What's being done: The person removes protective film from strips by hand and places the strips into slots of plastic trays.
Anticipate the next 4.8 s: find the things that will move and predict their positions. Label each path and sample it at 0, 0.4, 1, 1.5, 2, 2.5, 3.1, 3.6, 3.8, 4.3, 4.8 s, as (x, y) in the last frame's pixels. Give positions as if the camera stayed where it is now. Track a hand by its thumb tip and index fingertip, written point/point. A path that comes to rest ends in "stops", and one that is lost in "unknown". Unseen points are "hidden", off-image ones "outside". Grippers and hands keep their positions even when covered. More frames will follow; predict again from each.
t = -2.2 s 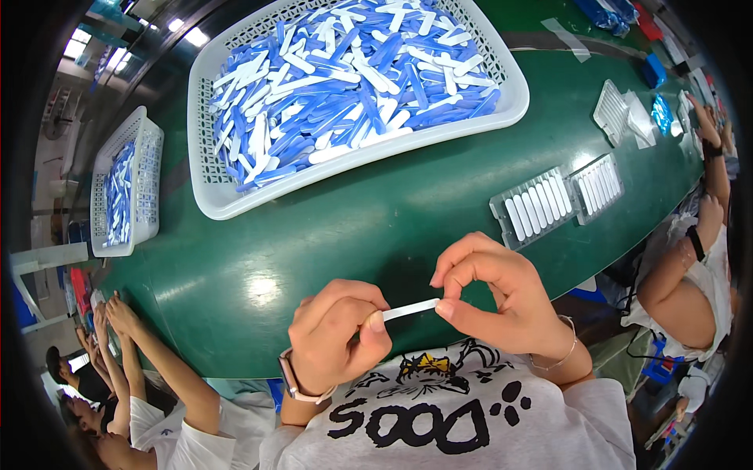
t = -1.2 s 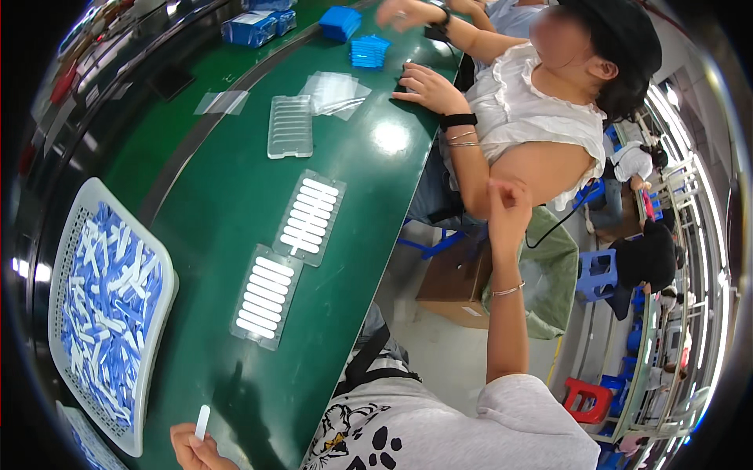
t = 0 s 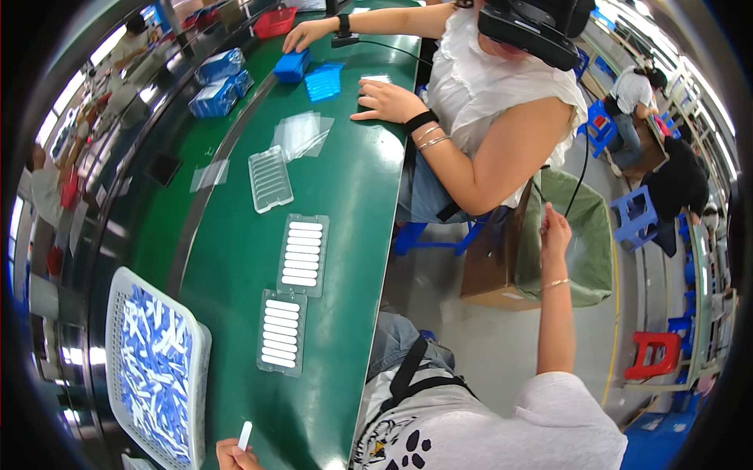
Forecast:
clear slotted plastic tray: (269, 179) (269, 179) (269, 179) (269, 179) (235, 228) (293, 451) stops
white and blue strip: (245, 436) (249, 419) (251, 416) (261, 427) outside outside outside outside outside outside outside
left hand: (234, 447)/(243, 445) (234, 428)/(244, 431) (238, 428)/(254, 436) (256, 443)/(269, 449) outside outside outside outside outside outside outside
right hand: (548, 206)/(547, 206) (561, 252)/(560, 256) (575, 234)/(574, 236) (321, 183)/(287, 182) (270, 242)/(216, 212) (310, 457)/(269, 452) outside (279, 450)/(270, 455) (296, 405)/(286, 405) (504, 203)/(501, 205) (505, 203)/(514, 222)

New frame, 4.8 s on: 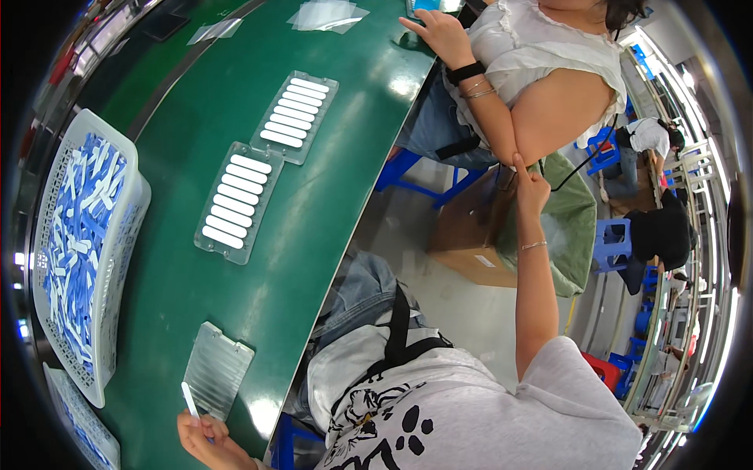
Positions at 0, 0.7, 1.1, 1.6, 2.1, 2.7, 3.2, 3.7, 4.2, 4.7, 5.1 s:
white and blue strip: (191, 401) (203, 400) (200, 398) (198, 389) (169, 384) (205, 433) (261, 396) (263, 415) (293, 384) (270, 362) (251, 339)
left hand: (188, 419)/(201, 421) (186, 424)/(195, 428) (203, 418)/(214, 421) (202, 410)/(213, 412) (181, 407)/(192, 403) (222, 442)/(226, 434) (277, 416)/(276, 411) (277, 432)/(276, 427) (276, 398)/(258, 394) (224, 408)/(188, 402) (231, 403)/(196, 399)
right hand: (514, 157)/(517, 181) (551, 211)/(552, 213) (461, 156)/(465, 156) (413, 131)/(421, 132) (524, 175)/(529, 173) (341, 294)/(348, 291) (339, 284)/(336, 274) (302, 327)/(305, 325) (281, 398)/(253, 391) (254, 338)/(239, 342) (248, 333)/(215, 338)

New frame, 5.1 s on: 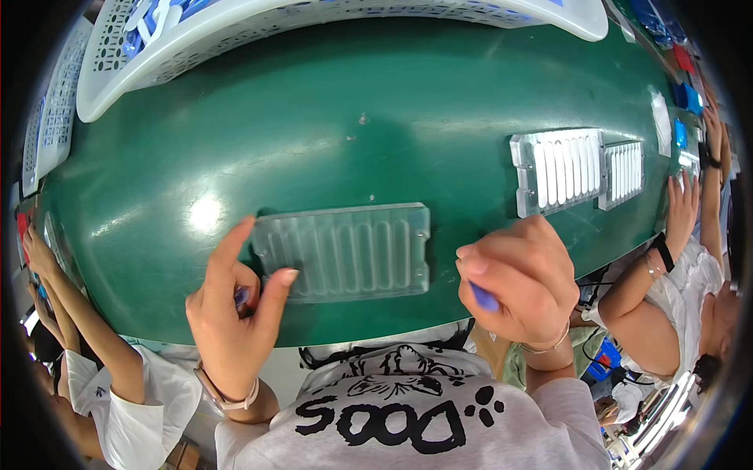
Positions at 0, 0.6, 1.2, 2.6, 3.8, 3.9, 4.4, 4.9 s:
clear slotted plastic tray: (341, 251) (394, 287) (393, 251) stops
white and blue strip: (482, 295) (454, 262) (443, 255) (442, 280) stops
white and blue strip: hidden hidden hidden (424, 330) (433, 260) stops
white and blue strip: hidden hidden hidden hidden (415, 300) (420, 273) (415, 276) (411, 279)
white and blue strip: hidden hidden hidden hidden hidden hidden (383, 394) (403, 248)
left hand: (290, 272)/(250, 228) (375, 343)/(335, 306) (343, 334)/(327, 285) (410, 358)/(401, 256) (406, 372)/(433, 315) (392, 392)/(422, 322) (388, 397)/(411, 395) (375, 372)/(405, 328)
right hand: (466, 274)/(463, 260) (479, 256)/(461, 244) (459, 259)/(476, 217) (461, 337)/(424, 336) (446, 291)/(446, 283) (446, 249)/(455, 240) (413, 329)/(408, 304) (439, 215)/(447, 205)

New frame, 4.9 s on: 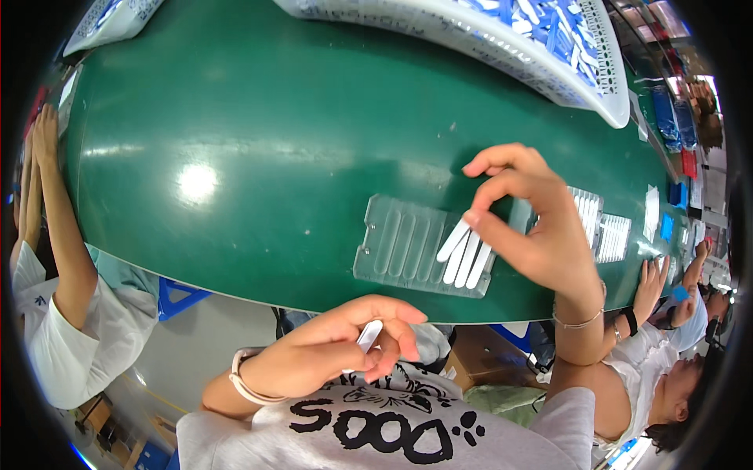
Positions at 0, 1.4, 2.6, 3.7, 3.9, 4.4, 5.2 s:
white and blue strip: (454, 239) (441, 261) stops
white and blue strip: hidden (466, 302) (458, 228) (428, 258) stops
white and blue strip: hidden hidden (327, 255) (395, 310) (393, 333) (414, 328) (413, 246)
left hand: (386, 356)/(425, 317) (419, 281)/(427, 310) (329, 286)/(337, 175) (404, 397)/(394, 199) (370, 436)/(386, 182) (388, 295)/(390, 290) (385, 325)/(403, 273)
right hand: (481, 225)/(491, 218) (494, 315)/(492, 332) (472, 224)/(473, 215) (421, 319)/(420, 324) (422, 324)/(416, 343) (439, 333)/(435, 350) (461, 257)/(475, 228)

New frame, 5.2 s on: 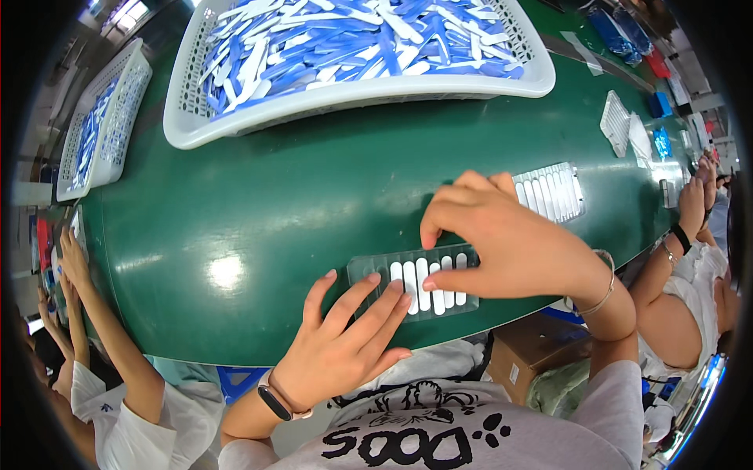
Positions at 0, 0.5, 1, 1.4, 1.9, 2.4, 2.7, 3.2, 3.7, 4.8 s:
left hand: (403, 351)/(402, 305) (419, 360)/(419, 305) (431, 362)/(430, 298) (400, 154)/(383, 48) (345, 49)/outside (343, 84)/outside (336, 77)/outside (326, 49)/outside (320, 23)/outside outside
right hand: (440, 277)/(445, 247) (443, 277)/(441, 254) (456, 274)/(446, 247) (466, 268)/(463, 247) (466, 249)/(469, 229) (475, 267)/(473, 245) (451, 238)/(459, 224) (454, 222)/(463, 215) (432, 232)/(440, 222) (448, 231)/(457, 222)

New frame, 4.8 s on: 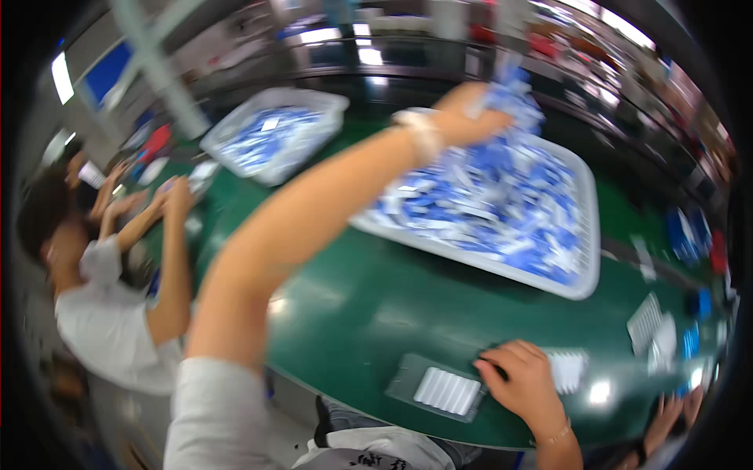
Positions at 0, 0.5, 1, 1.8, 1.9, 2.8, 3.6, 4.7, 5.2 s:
bunch of blue and white strips: (506, 103) (510, 147) (505, 165) (463, 158) (448, 157) (471, 288) (416, 396) (373, 353) (361, 356)
white and blue strip: hidden hidden hidden hidden hidden hidden (485, 368) (456, 367) hidden
left hand: (519, 130)/(519, 112) (494, 161)/(486, 150) (489, 171)/(489, 158) (467, 174)/(453, 166) (457, 173)/(450, 153) (501, 229)/(500, 269) (451, 387)/(440, 420) (399, 327)/(408, 347) (366, 307)/(380, 323)
right hand: (481, 364)/(489, 361) (492, 361)/(497, 357) (487, 361)/(495, 358) (475, 364)/(479, 359) (476, 362)/(481, 359) (490, 311)/(523, 263) (505, 359)/(501, 360) (465, 378)/(474, 372) (420, 416)/(429, 408)

